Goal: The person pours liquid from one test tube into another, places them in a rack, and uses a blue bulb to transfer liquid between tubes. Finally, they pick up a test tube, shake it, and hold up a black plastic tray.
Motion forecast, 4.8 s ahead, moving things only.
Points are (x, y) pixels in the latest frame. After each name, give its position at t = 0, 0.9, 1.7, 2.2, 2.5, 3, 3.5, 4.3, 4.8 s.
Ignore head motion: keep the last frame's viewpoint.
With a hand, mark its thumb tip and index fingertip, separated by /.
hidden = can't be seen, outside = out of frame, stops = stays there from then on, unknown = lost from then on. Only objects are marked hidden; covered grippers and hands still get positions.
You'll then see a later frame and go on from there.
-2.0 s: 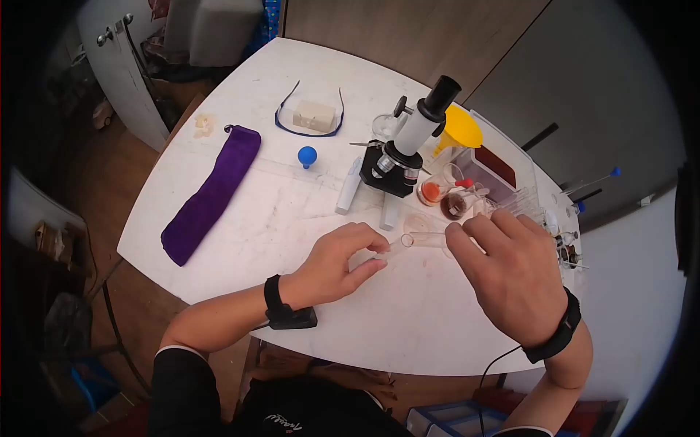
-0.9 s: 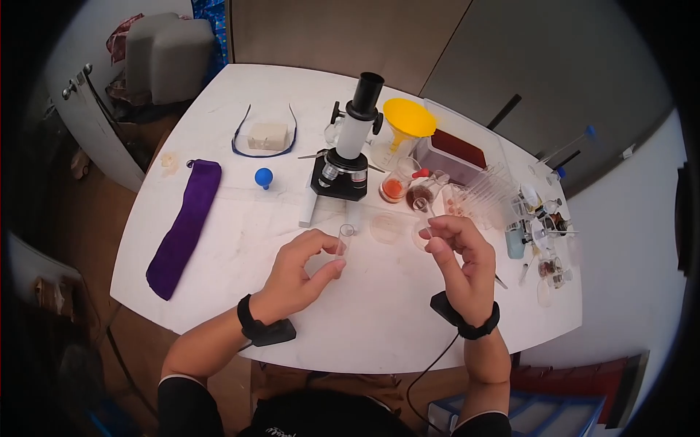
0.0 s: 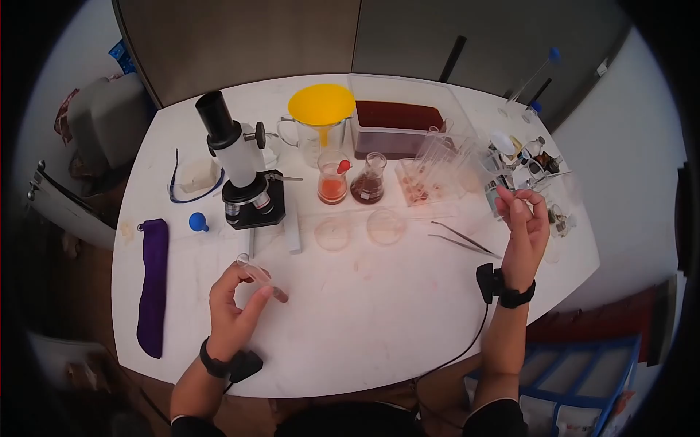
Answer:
clear glass test tube, nearly empty: (506, 201) (483, 176) (463, 169) (453, 165) (448, 166) (446, 168) (441, 172) stops
glass test tube with red liquid: (262, 279) (268, 282) (268, 285) (269, 284) (269, 283) (270, 283) (270, 283) (270, 284) (293, 280)
left hand: (268, 291)/(264, 283) (274, 296)/(271, 287) (276, 296)/(272, 288) (275, 295)/(273, 287) (277, 298)/(273, 288) (277, 298)/(273, 287) (276, 295)/(274, 287) (270, 290)/(255, 255) (294, 292)/(254, 222)
right hand: (517, 201)/(516, 193) (484, 175)/(486, 170) (464, 173)/(470, 172) (456, 171)/(467, 168) (453, 173)/(463, 171) (450, 174)/(458, 172) (462, 179)/(468, 182) (356, 285)/(360, 276) (307, 299)/(302, 267)

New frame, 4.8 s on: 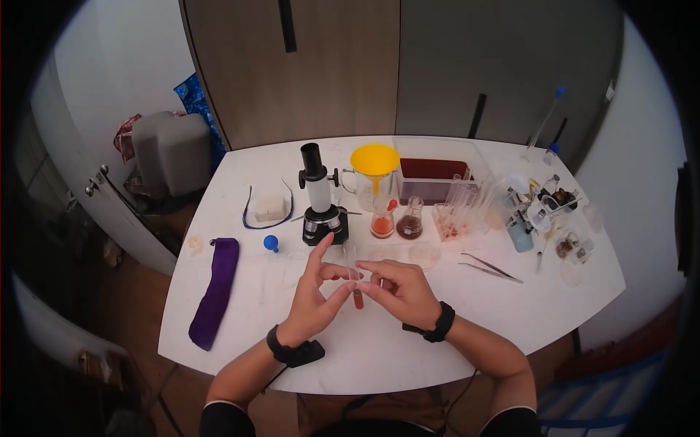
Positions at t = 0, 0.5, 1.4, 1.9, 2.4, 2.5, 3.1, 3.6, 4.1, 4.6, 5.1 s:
glass test tube with red liquid: (354, 276) (389, 267) (525, 192) (524, 184) (510, 188) (509, 189) (500, 193) (510, 192) (523, 186) (533, 171) (546, 170)
left hand: (354, 286)/(330, 235) (387, 281)/(362, 222) (306, 276)/(301, 287) (289, 270)/(287, 273) (284, 259)/(286, 279) (285, 259)/(286, 278) (289, 265)/(289, 277) (291, 266)/(294, 270) (292, 270)/(297, 269) (291, 279)/(292, 273) (287, 269)/(288, 273)
right hand: (364, 288)/(362, 268) (390, 272)/(386, 267) (524, 191)/(524, 189) (524, 181)/(526, 183) (510, 185)/(512, 187) (509, 186)/(510, 188) (500, 192)/(501, 193) (509, 189)/(512, 192) (523, 184)/(525, 188) (537, 166)/(534, 167) (553, 166)/(546, 163)

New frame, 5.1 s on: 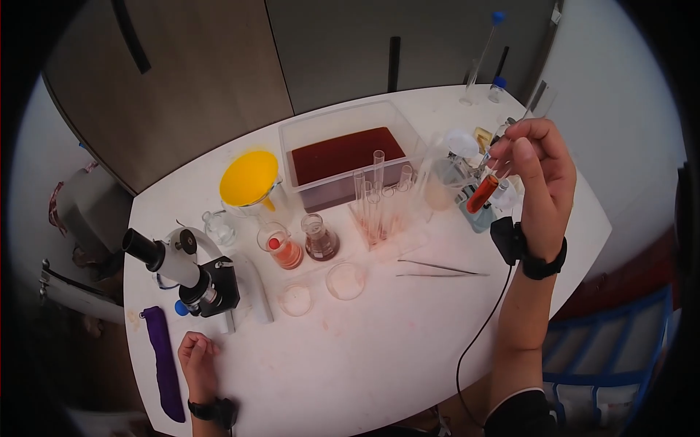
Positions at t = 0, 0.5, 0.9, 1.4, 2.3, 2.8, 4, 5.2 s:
glass test tube with red liquid: (509, 147) (540, 147) (569, 151) (550, 162) (536, 172) (534, 178) (530, 178) (540, 175)
left hand: (201, 339)/(205, 342) (213, 358)/(208, 349) (329, 313)/(335, 309) (380, 224)/(363, 212) (373, 212)/(359, 210) (375, 209)/(364, 210) (370, 214)/(360, 213) (386, 212)/(383, 183)
right hand: (523, 139)/(508, 132) (553, 141)/(533, 128) (578, 146)/(560, 138) (559, 160)/(543, 154) (543, 171)/(530, 164) (541, 176)/(528, 169) (536, 179)/(523, 164) (547, 171)/(533, 167)

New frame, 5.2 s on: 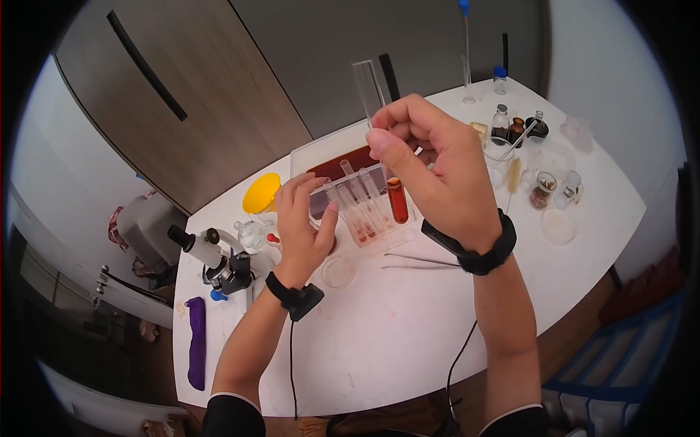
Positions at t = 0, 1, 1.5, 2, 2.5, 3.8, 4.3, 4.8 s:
glass test tube with red liquid: (383, 142) (389, 135) (376, 148) (331, 200) (273, 300) (260, 279) (247, 268) (253, 285)
small glass test tube with a little red liquid: (349, 220) (346, 214) (321, 197) (193, 295) (199, 342) (185, 329) (142, 331) (225, 325)
left hand: (331, 205)/(324, 183) (345, 200)/(341, 190) (303, 187)/(298, 182) (173, 292)/(171, 281) (179, 338)/(177, 331) (168, 318)/(165, 311) (125, 315)/(125, 308) (204, 316)/(202, 309)
right hand: (376, 136)/(382, 137) (384, 127)/(386, 130) (367, 144)/(374, 141) (325, 198)/(328, 191) (266, 295)/(270, 289) (259, 285)/(260, 278) (244, 272)/(251, 268) (249, 288)/(252, 279)

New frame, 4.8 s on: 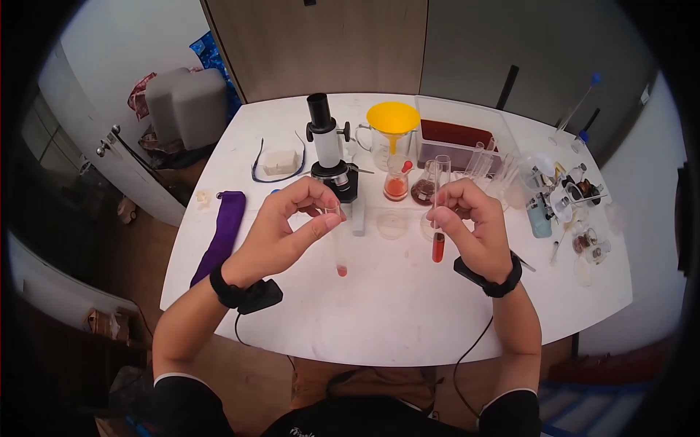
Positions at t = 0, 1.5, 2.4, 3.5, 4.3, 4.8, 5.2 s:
glass test tube with red liquid: (441, 210) (434, 211) (420, 208) (408, 218) (401, 200) (392, 206) (389, 209)
small glass test tube with a little red liquid: (337, 241) (352, 240) (347, 238) (348, 247) (341, 238) (341, 238) (345, 246)
left hand: (336, 223)/(333, 213) (354, 249)/(356, 245) (349, 246)/(354, 239) (351, 253)/(356, 248) (343, 247)/(350, 237) (345, 249)/(349, 237) (347, 252)/(354, 242)
right hand: (438, 212)/(438, 203) (432, 214)/(431, 209) (423, 220)/(417, 214) (411, 223)/(407, 217) (399, 209)/(395, 198) (395, 215)/(387, 201) (393, 218)/(388, 206)

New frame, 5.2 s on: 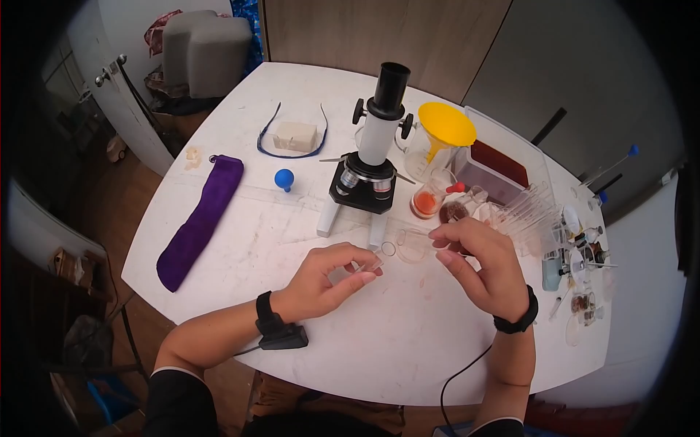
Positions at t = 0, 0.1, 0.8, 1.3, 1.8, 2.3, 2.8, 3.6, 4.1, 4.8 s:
glass test tube with red liquid: (441, 243) (441, 243) (441, 246) (443, 252) (440, 254) (440, 256) (439, 255) (443, 250) (430, 254) (431, 257)

